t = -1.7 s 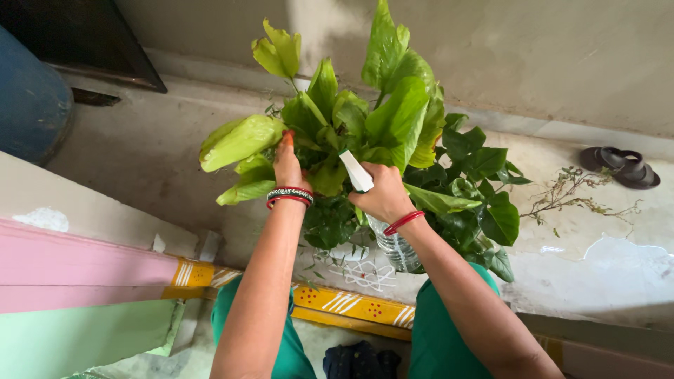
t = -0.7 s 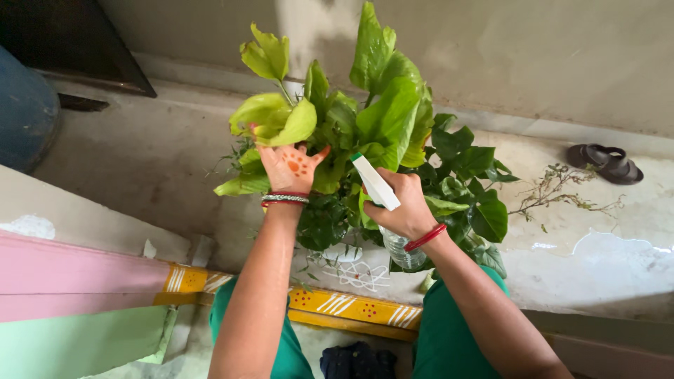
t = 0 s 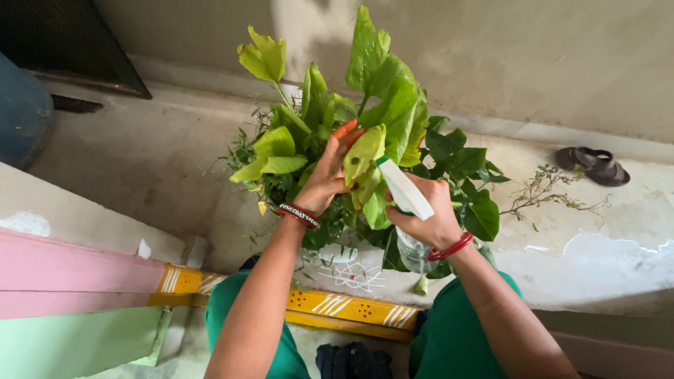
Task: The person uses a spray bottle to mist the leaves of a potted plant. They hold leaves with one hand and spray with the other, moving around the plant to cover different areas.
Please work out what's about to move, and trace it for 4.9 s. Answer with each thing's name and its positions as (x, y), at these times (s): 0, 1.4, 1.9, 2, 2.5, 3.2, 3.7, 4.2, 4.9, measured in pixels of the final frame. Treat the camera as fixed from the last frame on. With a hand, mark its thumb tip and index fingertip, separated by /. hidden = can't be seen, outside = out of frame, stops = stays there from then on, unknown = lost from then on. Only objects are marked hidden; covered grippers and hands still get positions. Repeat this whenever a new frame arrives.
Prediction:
clear spray bottle with white trigger head: (411, 218) (410, 259) (404, 250) (407, 254) (401, 250) (369, 258) (375, 238) (367, 230) (368, 229)
left hand: (356, 185)/(355, 120) (345, 206)/(341, 196) (352, 201)/(344, 180) (347, 198)/(343, 187) (344, 191)/(342, 185) (320, 209)/(320, 200) (330, 218)/(326, 210) (331, 216)/(328, 197) (326, 219)/(326, 198)
right hand: (389, 209)/(389, 196) (381, 244)/(377, 221) (385, 241)/(386, 227) (385, 244)/(385, 229) (375, 236)/(375, 214) (343, 253)/(344, 232) (346, 217)/(351, 185) (341, 219)/(339, 199) (346, 217)/(342, 197)

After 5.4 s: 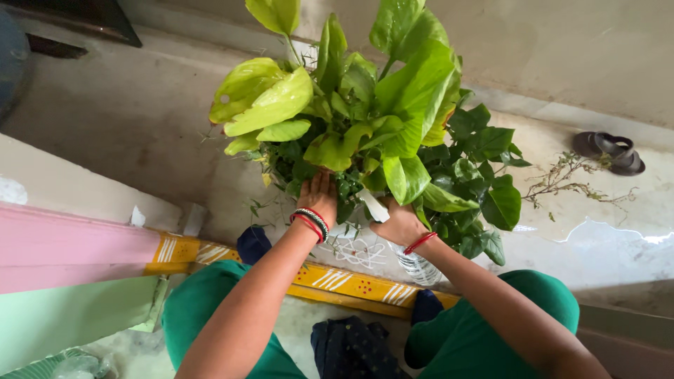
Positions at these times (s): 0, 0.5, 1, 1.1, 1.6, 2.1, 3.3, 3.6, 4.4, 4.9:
clear spray bottle with white trigger head: (398, 238) (389, 244) (390, 244) (392, 245) (384, 223) (388, 225) (364, 250) (370, 228) (346, 199) (345, 194)
left hand: (331, 200)/(330, 178) (325, 196)/(333, 174) (324, 189)/(330, 168) (323, 188)/(329, 168) (328, 196)/(327, 174) (329, 198)/(328, 175) (305, 194)/(299, 179) (298, 181)/(286, 167) (301, 165)/(294, 147) (321, 176)/(313, 147)
right hand: (371, 222)/(374, 201) (364, 240)/(360, 220) (366, 236)/(361, 215) (369, 237)/(365, 214) (354, 211)/(357, 188) (362, 210)/(361, 184) (340, 243)/(337, 226) (343, 222)/(341, 206) (319, 182)/(310, 148) (312, 175)/(303, 150)

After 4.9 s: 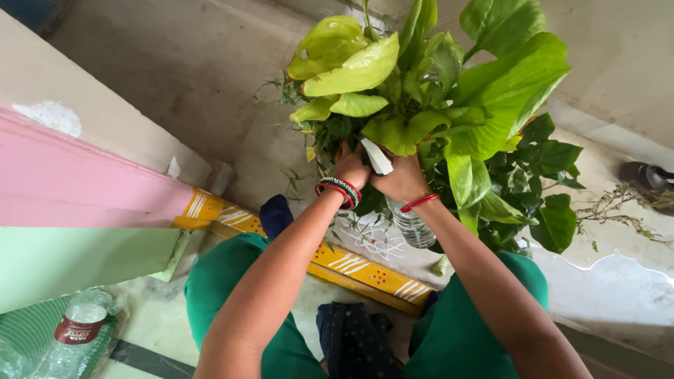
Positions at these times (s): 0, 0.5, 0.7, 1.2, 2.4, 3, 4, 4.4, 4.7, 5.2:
clear spray bottle with white trigger head: (401, 196) (400, 196) (400, 194) (400, 194) (444, 231) (561, 300) (470, 378) (486, 357) (489, 351) (483, 341)
left hand: (365, 169)/(362, 137) (368, 168)/(365, 137) (368, 167)/(366, 140) (367, 164)/(378, 149) (380, 157)/(369, 140) (398, 200)/(390, 179) (450, 242)/(428, 222) (453, 255)/(448, 244) (444, 246)/(437, 231) (444, 250)/(439, 234)
right hand: (369, 169)/(366, 141) (368, 169)/(364, 141) (368, 169)/(363, 141) (371, 167)/(368, 135) (424, 215)/(426, 200) (546, 274)/(556, 258) (469, 352)/(479, 343) (479, 331)/(484, 327) (480, 326)/(486, 320) (477, 319)/(486, 315)

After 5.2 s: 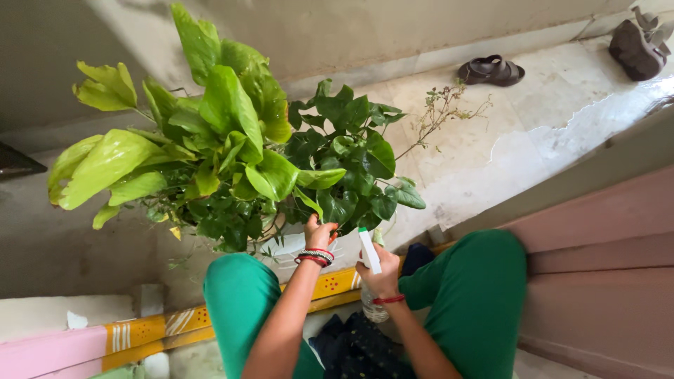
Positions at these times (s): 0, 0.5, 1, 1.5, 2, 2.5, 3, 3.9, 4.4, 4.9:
clear spray bottle with white trigger head: (373, 276) (383, 271) (386, 281) (386, 280) (389, 269) (407, 250) (397, 249) (395, 246) stops
left hand: (336, 224)/(328, 215) (375, 241)/(367, 232) (352, 209)/(352, 210) (351, 207)/(349, 213) (368, 209)/(377, 225) (349, 186)/(358, 184) (340, 185)/(352, 184) (346, 187)/(343, 179) (344, 195)/(346, 190) (342, 195)/(333, 191)
right hand: (360, 262)/(363, 255) (374, 253)/(379, 242) (373, 257)/(378, 251) (372, 256)/(378, 251) (376, 251)/(383, 238) (391, 230)/(392, 222) (379, 228)/(383, 221) (376, 229)/(381, 222) (375, 227)/(382, 220) (370, 234)/(374, 224)

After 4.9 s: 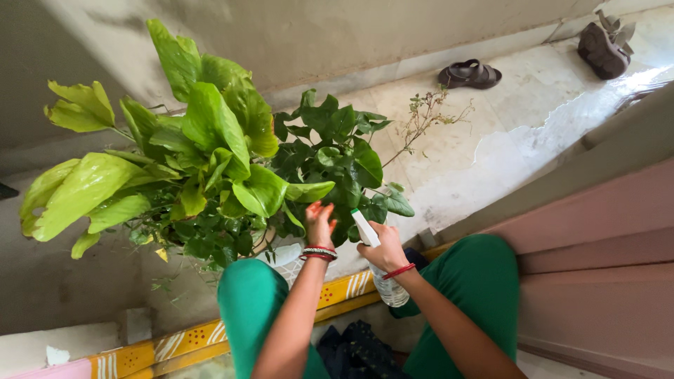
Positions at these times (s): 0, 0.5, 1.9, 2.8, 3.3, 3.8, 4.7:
clear spray bottle with white trigger head: (381, 259) (379, 273) (365, 258) (368, 234) (356, 227) (356, 219) (351, 198)
left hand: (330, 206)/(320, 203) (317, 214)/(314, 211) (323, 223)/(316, 215) (313, 196)/(309, 188) (291, 187)/(288, 181) (295, 176)/(291, 173) (304, 192)/(297, 178)
right hand: (360, 245)/(363, 235) (354, 256)/(358, 249) (345, 251)/(347, 241) (344, 220)/(344, 213) (336, 220)/(338, 212) (338, 212)/(339, 203) (324, 185)/(327, 178)

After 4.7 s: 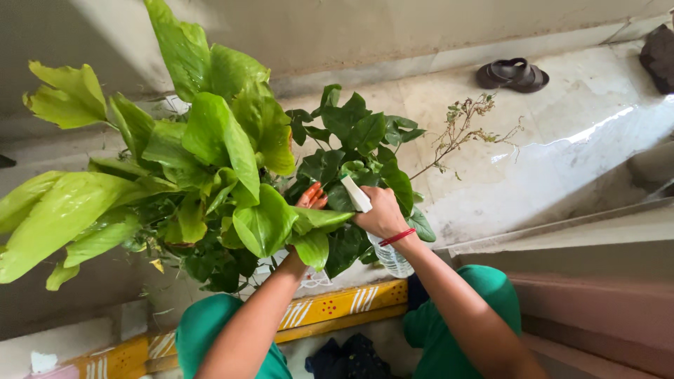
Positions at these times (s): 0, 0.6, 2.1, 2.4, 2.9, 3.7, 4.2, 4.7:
clear spray bottle with white trigger head: (379, 227) (378, 227) (403, 229) (402, 224) (412, 216) (416, 216) (414, 213) (413, 210)
left hand: (322, 203)/(316, 186) (308, 198)/(312, 187) (337, 182)/(343, 167) (340, 172)/(346, 168) (378, 166)/(372, 151) (387, 176)/(363, 143) (382, 199)/(366, 167) (381, 198)/(367, 167)
right hand: (350, 209)/(354, 199) (350, 210)/(353, 198) (378, 205)/(382, 194) (378, 203)/(380, 189) (393, 195)/(397, 186) (396, 194)/(400, 183) (394, 189)/(398, 179) (395, 185)/(398, 176)

